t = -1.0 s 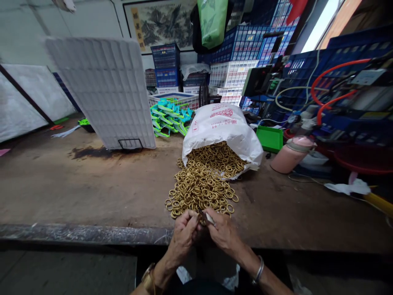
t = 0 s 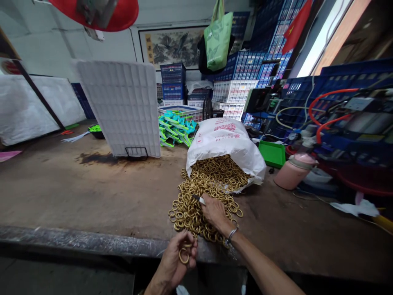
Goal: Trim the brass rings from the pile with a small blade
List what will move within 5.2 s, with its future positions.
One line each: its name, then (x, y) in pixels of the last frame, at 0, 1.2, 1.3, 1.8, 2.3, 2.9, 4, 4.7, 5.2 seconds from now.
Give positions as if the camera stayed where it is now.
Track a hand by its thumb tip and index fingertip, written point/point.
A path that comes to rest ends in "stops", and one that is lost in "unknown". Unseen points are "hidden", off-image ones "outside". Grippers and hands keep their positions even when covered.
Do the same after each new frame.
small blade with white handle: (200, 199) (214, 232) (212, 234) (203, 248) (218, 235) (212, 229) (217, 227) (216, 235) (204, 244)
bunch of brass rings: (184, 255) hidden hidden hidden hidden (189, 269) hidden hidden hidden
brass ring: hidden (202, 234) (201, 236) (198, 247) (208, 261) hidden hidden hidden hidden
brass ring: hidden hidden hidden hidden hidden hidden (206, 229) (203, 239) (198, 240)
left hand: (187, 230)/(191, 240) (203, 234)/(203, 245) (201, 236)/(202, 248) (199, 245)/(199, 253) (207, 259)/(207, 268) (191, 245)/(195, 254) (207, 230)/(207, 236) (201, 239)/(202, 250) (201, 241)/(198, 252)
right hand: (204, 203)/(203, 203) (204, 231)/(205, 238) (203, 231)/(204, 241) (212, 258)/(203, 256) (224, 240)/(216, 236) (214, 232)/(209, 222) (208, 225)/(210, 237) (207, 230)/(207, 240) (213, 249)/(205, 245)

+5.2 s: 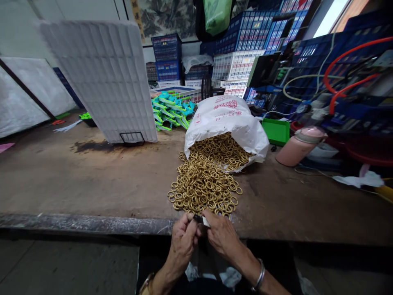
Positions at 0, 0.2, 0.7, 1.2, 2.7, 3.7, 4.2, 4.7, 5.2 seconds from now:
small blade with white handle: (203, 220) (216, 210) (206, 198) (209, 212) (211, 211) (222, 211) (210, 212) (216, 208) (220, 198)
left hand: (199, 218)/(197, 229) (197, 222)/(199, 231) (190, 219)/(194, 221) (199, 210)/(198, 213) (198, 216)/(200, 224) (189, 215)/(192, 224) (189, 217)/(190, 222) (196, 219)/(198, 217) (201, 211)/(202, 205)
right hand: (212, 224)/(204, 222) (220, 212)/(214, 211) (210, 199)/(207, 200) (208, 212)/(205, 214) (202, 208)/(202, 216) (223, 212)/(218, 210) (218, 215)/(211, 213) (215, 209)/(212, 212) (210, 203)/(213, 207)

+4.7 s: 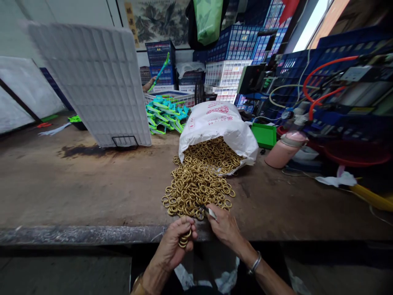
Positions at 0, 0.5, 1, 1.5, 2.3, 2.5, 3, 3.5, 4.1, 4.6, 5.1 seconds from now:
small blade with white handle: (210, 212) (214, 202) (208, 207) (205, 212) (201, 220) (208, 211) (210, 206) (210, 208) (201, 220) (204, 214) (206, 214)
bunch of brass rings: (184, 238) hidden hidden hidden hidden hidden (183, 242) (185, 236) (180, 224) stops
brass ring: hidden (201, 210) (199, 217) (195, 215) (193, 218) (197, 221) hidden hidden hidden hidden hidden
left hand: (191, 224)/(192, 222) (195, 215)/(197, 210) (196, 220)/(201, 221) (196, 215)/(197, 226) (196, 217)/(193, 225) (195, 223)/(196, 231) (188, 220)/(189, 226) (190, 219)/(191, 223) (193, 216)/(193, 222) (194, 219)/(195, 225) (192, 218)/(192, 227)
right hand: (210, 213)/(207, 216) (204, 207)/(207, 211) (201, 211)/(205, 219) (197, 210)/(202, 219) (209, 226)/(201, 225) (216, 216)/(209, 215) (212, 208)/(212, 208) (211, 208)/(208, 208) (201, 220)/(196, 221) (196, 212)/(199, 225) (196, 213)/(197, 220)

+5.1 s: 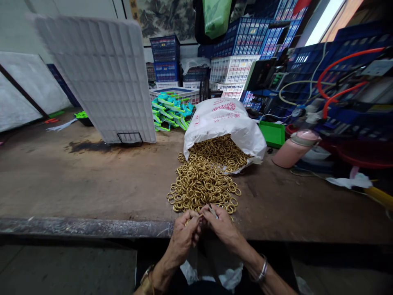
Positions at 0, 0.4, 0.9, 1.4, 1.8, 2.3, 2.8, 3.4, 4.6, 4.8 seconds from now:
small blade with white handle: (212, 211) (204, 219) (219, 201) (210, 184) (218, 198) (214, 201) (213, 208) (204, 217) (211, 188) (218, 192)
bunch of brass rings: (187, 223) (186, 221) (191, 238) (187, 236) (191, 226) (189, 221) (187, 217) (187, 218) hidden hidden
left hand: (198, 216)/(198, 224) (198, 213)/(198, 220) (196, 221)/(197, 228) (188, 217)/(194, 223) (195, 208)/(195, 210) (201, 215)/(207, 215) (201, 212)/(202, 217) (201, 212)/(200, 219) (214, 258)/(213, 259) (220, 252)/(220, 251)
right hand: (203, 210)/(203, 217) (212, 226)/(205, 225) (222, 204)/(217, 203) (215, 187)/(212, 188) (209, 197)/(210, 201) (205, 209)/(206, 212) (202, 206)/(206, 215) (212, 223)/(204, 221) (217, 191)/(213, 192) (214, 193)/(210, 197)

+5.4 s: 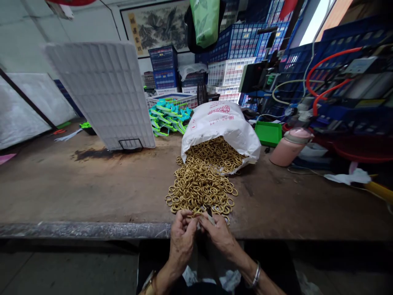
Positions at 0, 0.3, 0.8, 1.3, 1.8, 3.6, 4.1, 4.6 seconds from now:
small blade with white handle: (210, 216) (207, 217) (204, 214) (200, 225) (211, 214) hidden (212, 209) (216, 212)
brass ring: (197, 215) (197, 217) (194, 221) (191, 222) (200, 238) hidden hidden hidden
left hand: (197, 217)/(194, 215) (195, 220)/(197, 223) (192, 220)/(196, 228) (192, 219)/(192, 225) (197, 234)/(197, 245) unknown
right hand: (199, 216)/(203, 228) (197, 217)/(202, 230) (196, 214)/(198, 226) (206, 229)/(199, 229) (217, 220)/(210, 219) unknown

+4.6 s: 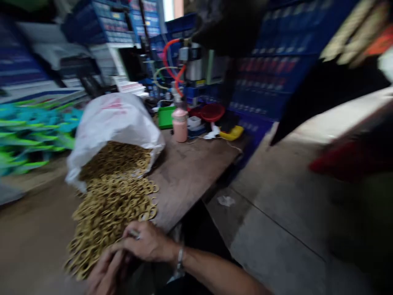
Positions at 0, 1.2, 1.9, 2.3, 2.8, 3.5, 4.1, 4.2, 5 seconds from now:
small blade with white handle: (134, 234) (140, 240) (132, 227) (134, 225) (132, 240) (133, 243) (140, 229) (149, 212) (153, 199)
brass ring: hidden hidden hidden hidden (114, 253) (115, 258) (108, 277) (103, 276) hidden
left hand: (128, 252)/(129, 249) (116, 278)/(122, 288) (98, 283)/(105, 287) (103, 265)/(112, 261) (111, 260)/(118, 265) (99, 269)/(112, 277) (98, 282)/(111, 287) (94, 280)/(111, 285) (106, 274)/(111, 279)
right hand: (123, 245)/(124, 244) (147, 244)/(140, 248) (136, 226)/(137, 227) (136, 225)/(135, 226) (120, 246)/(123, 246) (128, 247)/(128, 254) (146, 228)/(140, 230) (150, 213)/(147, 214) (151, 203)/(152, 204)

